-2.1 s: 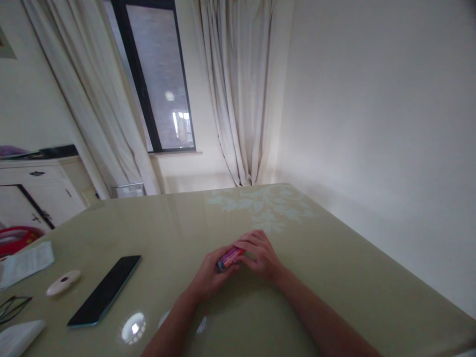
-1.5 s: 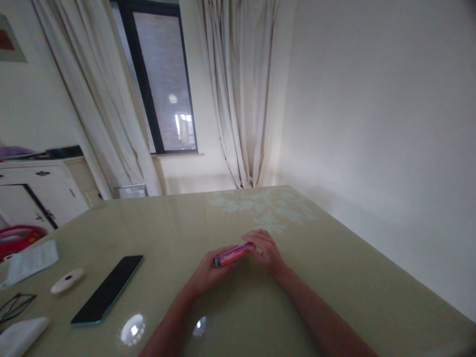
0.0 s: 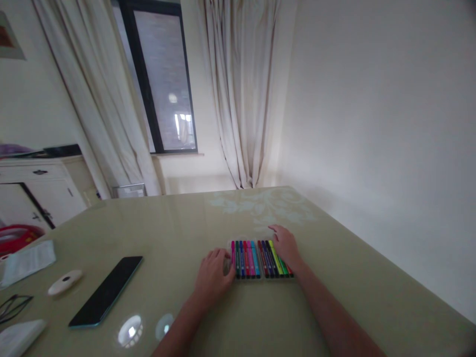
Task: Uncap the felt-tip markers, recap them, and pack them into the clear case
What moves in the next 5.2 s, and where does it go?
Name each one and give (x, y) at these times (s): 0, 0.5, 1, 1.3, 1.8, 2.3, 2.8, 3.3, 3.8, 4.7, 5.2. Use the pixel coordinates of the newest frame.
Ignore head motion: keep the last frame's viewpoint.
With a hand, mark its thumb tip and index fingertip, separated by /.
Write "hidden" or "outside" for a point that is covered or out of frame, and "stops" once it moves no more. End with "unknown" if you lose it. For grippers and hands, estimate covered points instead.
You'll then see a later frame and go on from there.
clear plastic marker case: (260, 259) (271, 260) stops
pink marker: (234, 257) (239, 257) (244, 258) (249, 261) (221, 242) (189, 252) stops
dark green marker: (237, 259) (242, 260) (248, 261) (253, 262) (223, 244) (212, 249) (197, 255) stops
blue marker: (242, 259) (242, 259) (242, 259) (242, 259) (242, 259) (242, 259) (242, 259) (257, 265) (256, 263) (251, 254) (245, 252)
red marker: (246, 259) hidden hidden hidden hidden hidden hidden (260, 267) (260, 265) (255, 256) (248, 254)
left hand: (231, 264)/(231, 259) (252, 285)/(251, 262) (250, 284)/(244, 246) (248, 283)/(243, 248) (218, 253)/(221, 245) (215, 251)/(214, 242) (254, 290)/(249, 266) (254, 291)/(251, 267) (253, 289)/(250, 266) (254, 288)/(250, 264) (244, 262)/(242, 245)
right hand: (274, 235)/(266, 227) (242, 244)/(240, 249) (244, 238)/(241, 239) (250, 231)/(252, 241) (249, 235)/(247, 232) (245, 246)/(246, 245) (245, 248)/(246, 245) (252, 237)/(254, 239) (251, 236)/(256, 238) (256, 230)/(260, 234) (251, 233)/(254, 236)

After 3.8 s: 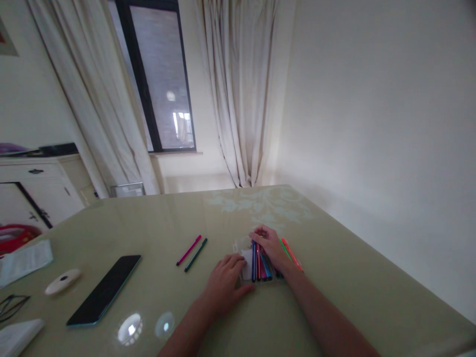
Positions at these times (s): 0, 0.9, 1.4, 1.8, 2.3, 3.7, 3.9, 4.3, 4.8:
blue marker: (254, 261) (249, 252) (243, 250) (234, 247) (202, 248) (197, 256) stops
red marker: (258, 263) (254, 254) (246, 252) (237, 251) (201, 247) (195, 255) stops
magenta marker: (256, 262) (256, 262) (256, 262) (256, 262) (256, 262) (256, 262) (263, 261) (256, 254) (215, 246)
light blue marker: (261, 262) (261, 262) (261, 262) (261, 262) (261, 262) (261, 262) (267, 263) (260, 256) (220, 246)
left hand: (252, 287)/(249, 264) (253, 286)/(249, 262) (242, 260)/(241, 244) (234, 254)/(234, 242) (197, 257)/(199, 247) (251, 287)/(247, 261) (249, 284)/(246, 259) (247, 275)/(244, 249) (214, 252)/(217, 247)
right hand: (249, 234)/(254, 236) (254, 228)/(258, 232) (249, 231)/(252, 234) (239, 242)/(241, 242) (256, 235)/(256, 243) (250, 237)/(253, 243) (254, 231)/(258, 243) (259, 224)/(262, 238) (256, 225)/(251, 232)

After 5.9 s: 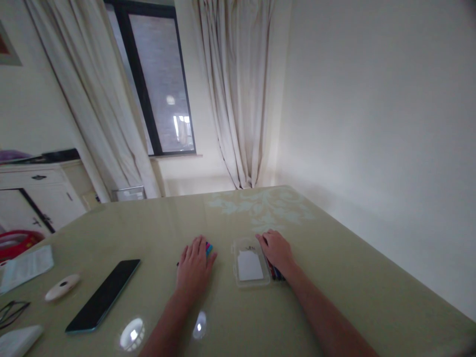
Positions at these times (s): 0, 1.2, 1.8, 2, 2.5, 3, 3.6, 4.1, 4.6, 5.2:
yellow marker: hidden hidden (281, 264) (281, 264) (281, 264) (281, 264) (281, 264) (281, 263) (242, 259) (207, 257)
black marker: hidden hidden (275, 260) hidden hidden hidden (279, 267) (277, 259) (243, 254) (208, 259)
light blue marker: (208, 252) (193, 258) stops
brown marker: hidden (270, 264) (243, 256) (220, 251) (209, 253) (204, 255) (197, 258) stops
navy marker: hidden (275, 266) (242, 260) (221, 253) (211, 258) (205, 261) (196, 264) stops
left hand: (213, 253)/(207, 239) (252, 288)/(254, 266) (239, 265)/(239, 248) (219, 257)/(221, 250) (212, 256)/(198, 244) (220, 256)/(213, 238) (253, 290)/(253, 265) (252, 292)/(252, 260) (234, 263)/(241, 245) (208, 259)/(204, 249)
right hand: (258, 236)/(262, 245) (258, 232)/(263, 242) (237, 240)/(239, 251) (263, 224)/(262, 234) (264, 234)/(268, 243) (264, 234)/(268, 243) (263, 230)/(268, 238) (269, 221)/(276, 236) (237, 240)/(239, 252) (270, 233)/(273, 243)

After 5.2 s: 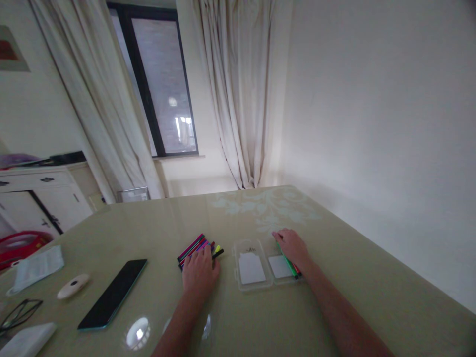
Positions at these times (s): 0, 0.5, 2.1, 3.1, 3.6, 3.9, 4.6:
orange marker: (295, 267) hidden (294, 257) (280, 251) (250, 251) (225, 247) (220, 257)
bright green marker: (290, 265) (290, 265) (287, 255) (273, 247) (247, 250) (224, 244) (218, 253)
orange marker cap: hidden hidden hidden hidden hidden (234, 253) (225, 260)
left hand: (213, 257)/(210, 248) (258, 287)/(254, 264) unknown
right hand: (275, 232)/(278, 242) (271, 236)/(276, 243) (280, 222)/(285, 237) (276, 220)/(278, 237) (244, 244)/(248, 260) (247, 245)/(247, 254) (258, 253)/(255, 254)

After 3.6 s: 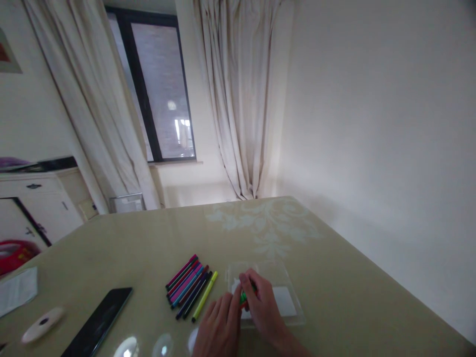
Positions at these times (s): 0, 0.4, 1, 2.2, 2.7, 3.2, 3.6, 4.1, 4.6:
clear plastic marker case: (265, 295) (265, 295) (265, 295) (265, 295) (263, 286) (270, 284) (274, 279) (297, 277) (296, 277)
orange marker: (246, 303) (220, 289) (213, 298) (206, 290) (205, 288) (207, 287) (208, 289) (217, 285) (221, 303)
bright green marker: (243, 297) (218, 282) (211, 287) (201, 283) stops
orange marker cap: hidden (228, 280) (218, 287) (214, 279) (213, 278) (215, 279) (217, 282) (227, 276) (251, 283)
green marker cap: hidden (225, 274) (217, 278) (211, 273) stops
left hand: (234, 311)/(240, 289) (218, 291)/(219, 280) (209, 294)/(211, 287) (206, 283)/(190, 267) (205, 284)/(196, 269) (205, 290)/(205, 286) (207, 289)/(207, 289) (214, 290)/(223, 283) (233, 302)/(227, 300)
right hand: (240, 274)/(244, 292) (243, 274)/(243, 283) (255, 279)/(252, 280) (258, 278)/(252, 277) (260, 278)/(252, 277) (266, 277)/(257, 273) (271, 275)/(261, 270) (267, 267)/(261, 258) (252, 280)/(246, 279)

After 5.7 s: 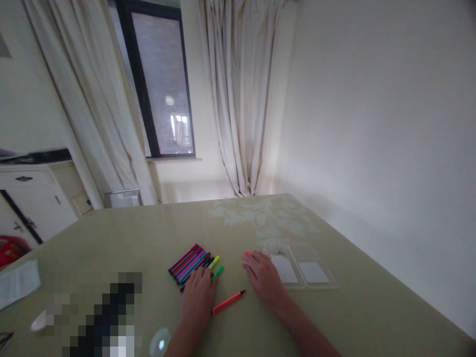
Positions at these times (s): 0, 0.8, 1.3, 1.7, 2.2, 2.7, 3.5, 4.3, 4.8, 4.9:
bright green marker: (213, 279) (218, 281) (227, 295) stops
yellow marker: (208, 268) (208, 268) (208, 268) (212, 272) (225, 275) (210, 274) (218, 289) stops
black marker: (200, 273) (200, 273) (200, 273) (200, 273) (200, 273) (202, 272) (204, 270) (222, 280) (214, 285) (214, 285)
green marker cap: (219, 271) (258, 254) (248, 259) stops
yellow marker cap: (216, 259) (216, 259) (216, 259) (218, 260) (234, 273) (263, 244) (256, 250) stops
black marker cap: hidden hidden hidden hidden (212, 259) (212, 259) (212, 261) (240, 270) (258, 254) (259, 255)
left hand: (213, 277)/(213, 276) (220, 280)/(222, 273) (234, 293)/(232, 293) (210, 275)/(211, 274) (221, 277)/(226, 276) (217, 273)/(214, 279) (200, 273)/(202, 270) (229, 281)/(220, 280) (209, 271)/(210, 272) (201, 269)/(203, 269)
right hand: (246, 263)/(239, 258) (260, 252)/(254, 252) (254, 258)/(248, 257) (246, 262)/(242, 261) (235, 275)/(231, 273) (263, 247)/(257, 246) (262, 256)/(255, 255) (243, 269)/(238, 268) (261, 257)/(256, 256) (261, 257)/(257, 256)

